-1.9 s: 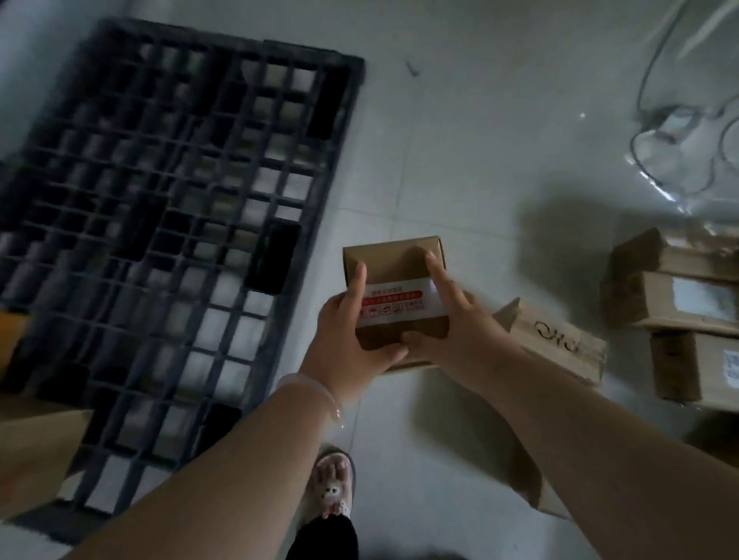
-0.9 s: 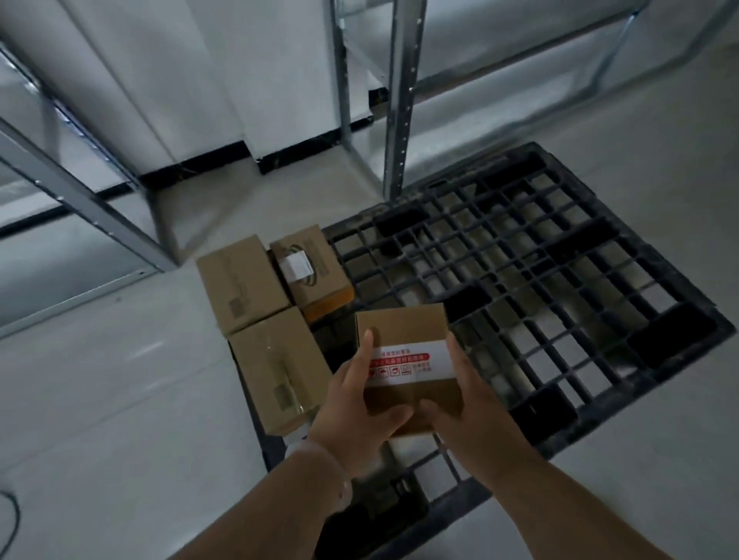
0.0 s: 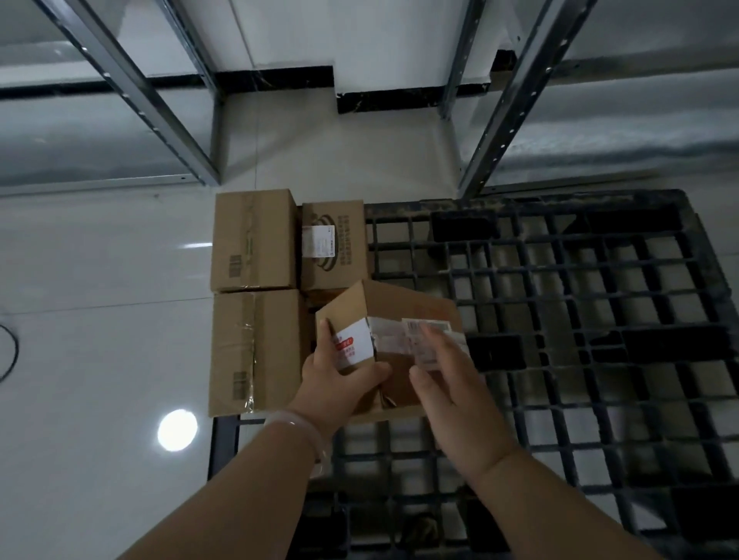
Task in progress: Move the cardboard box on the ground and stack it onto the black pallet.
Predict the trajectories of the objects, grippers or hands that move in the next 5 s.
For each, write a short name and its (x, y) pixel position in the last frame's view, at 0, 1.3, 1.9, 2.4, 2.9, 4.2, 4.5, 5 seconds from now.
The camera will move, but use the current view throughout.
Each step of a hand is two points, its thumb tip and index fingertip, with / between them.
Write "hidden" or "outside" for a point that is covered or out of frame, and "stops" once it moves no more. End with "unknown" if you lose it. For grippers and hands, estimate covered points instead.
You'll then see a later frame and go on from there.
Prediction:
small brown box with white tape: (387, 346) (387, 329) (383, 332) (384, 337) (374, 332) (357, 320) (349, 316) (349, 316)
left hand: (391, 365)/(328, 317) (342, 363)/(299, 321) (343, 340)/(317, 333) (355, 367)/(324, 328) (350, 362)/(324, 320) (357, 381)/(345, 333) (362, 400)/(362, 342) outside/(571, 535)
right hand: (410, 363)/(422, 316) (389, 339)/(417, 313) (396, 328)/(401, 317) (383, 328)/(387, 317) (390, 334)/(393, 319) (355, 386)/(370, 333) (358, 433)/(395, 359) outside

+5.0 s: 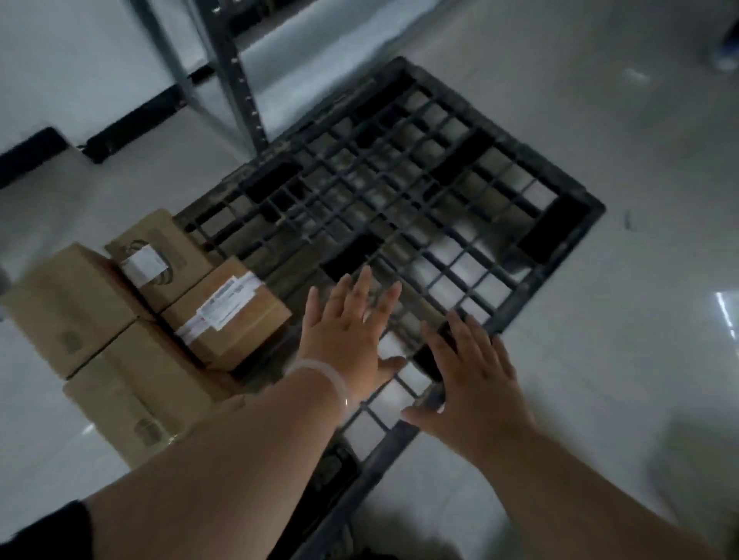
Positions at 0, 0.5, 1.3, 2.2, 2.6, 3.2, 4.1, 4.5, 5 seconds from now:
brown box with large shipping label: hidden outside outside outside outside outside outside outside (230, 547)
left hand: (408, 351)/(394, 275) outside outside outside outside outside outside outside/(237, 525) outside/(195, 529)
right hand: (396, 401)/(426, 309) outside outside outside outside outside outside outside/(311, 491) outside/(247, 480)

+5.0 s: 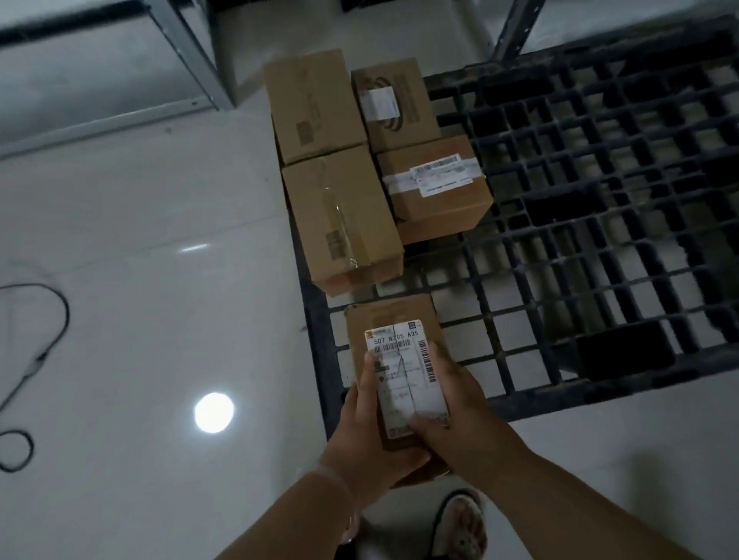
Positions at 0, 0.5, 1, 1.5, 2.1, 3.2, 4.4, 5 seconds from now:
brown box with large shipping label: (400, 381) (418, 351) (461, 318) (484, 217) (595, 72) (475, 80) stops
left hand: (432, 452)/(368, 346) (454, 412)/(390, 320) (485, 383)/(437, 283) (506, 307)/(448, 161) (633, 139)/(560, 26) (465, 108)/(452, 69) (384, 219)/(346, 172) (395, 213)/(366, 157)
right hand: (410, 412)/(433, 336) (428, 379)/(457, 314) (467, 347)/(497, 283) (485, 269)/(524, 174) (599, 122)/(629, 21) (477, 105)/(486, 58) (447, 222)/(441, 160) (468, 148)/(474, 96)

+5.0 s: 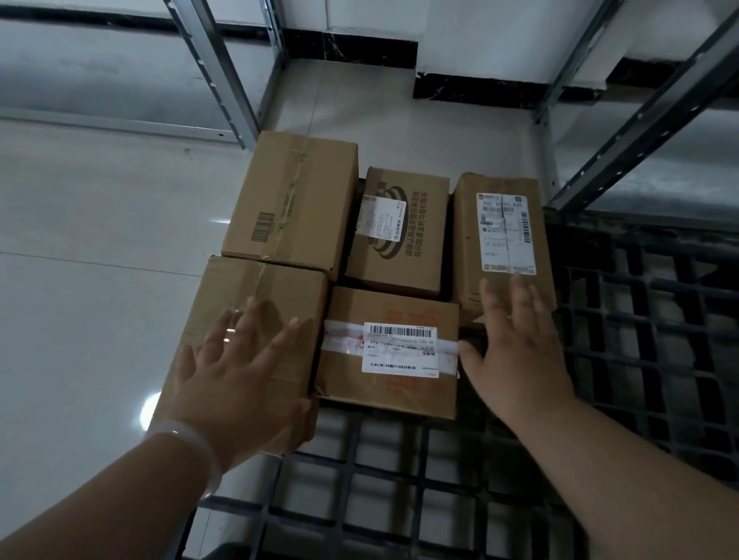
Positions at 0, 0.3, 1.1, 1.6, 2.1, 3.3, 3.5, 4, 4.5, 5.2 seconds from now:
left hand: (313, 398)/(294, 314) (381, 419)/(387, 340) (389, 417)/(392, 340) (542, 491)/(593, 363) unknown
right hand: (457, 336)/(488, 273) (467, 322)/(485, 271) (439, 348)/(462, 277) outside/(637, 422) unknown

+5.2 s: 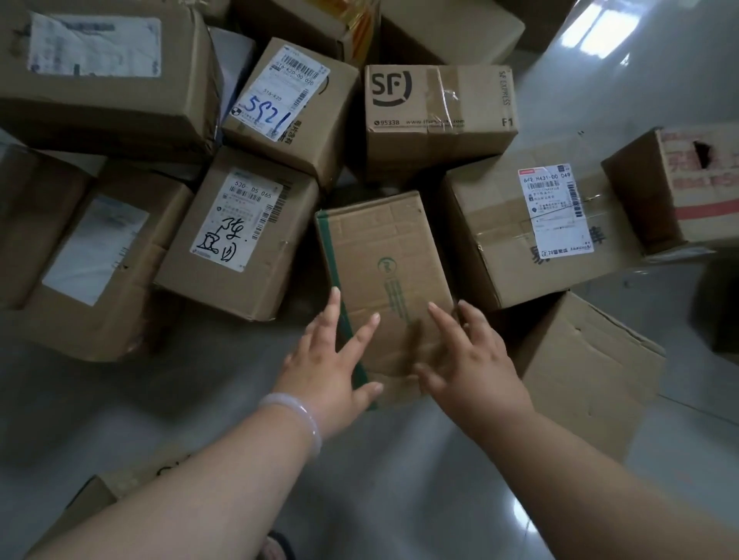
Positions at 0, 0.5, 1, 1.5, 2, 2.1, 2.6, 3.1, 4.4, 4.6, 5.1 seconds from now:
cardboard box with green stripe: (387, 294) (386, 310) hidden hidden hidden hidden hidden hidden hidden hidden hidden
left hand: (383, 381)/(378, 308) (384, 354)/(334, 254) unknown
right hand: (413, 365)/(431, 300) (400, 346)/(436, 253) unknown

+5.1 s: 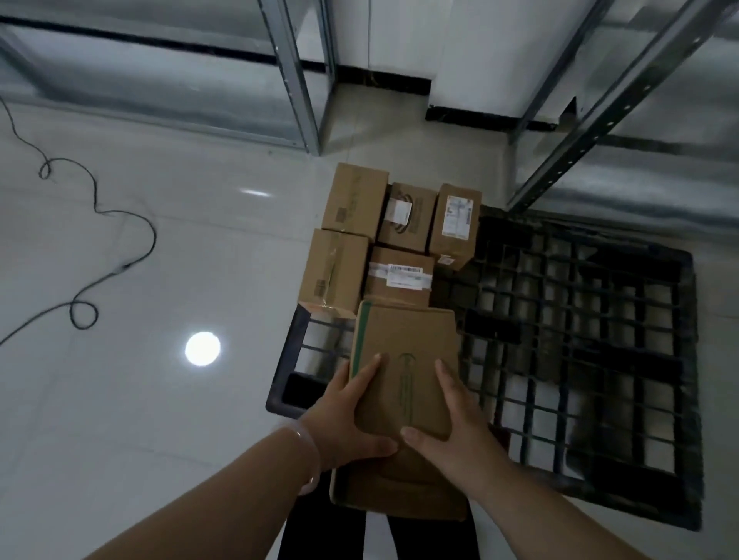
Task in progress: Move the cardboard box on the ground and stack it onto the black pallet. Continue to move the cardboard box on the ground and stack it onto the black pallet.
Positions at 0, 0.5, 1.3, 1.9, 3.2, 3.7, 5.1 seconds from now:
cardboard box with green stripe: (403, 404) (323, 380) (310, 352) (310, 352) (227, 519) hidden hidden
left hand: (395, 446)/(379, 351) (320, 418)/(310, 356) (303, 384)/(300, 336) (303, 384)/(300, 336) outside unknown
right hand: (400, 426)/(441, 355) (323, 405)/(354, 355) (312, 385)/(334, 341) (314, 385)/(332, 342) outside unknown

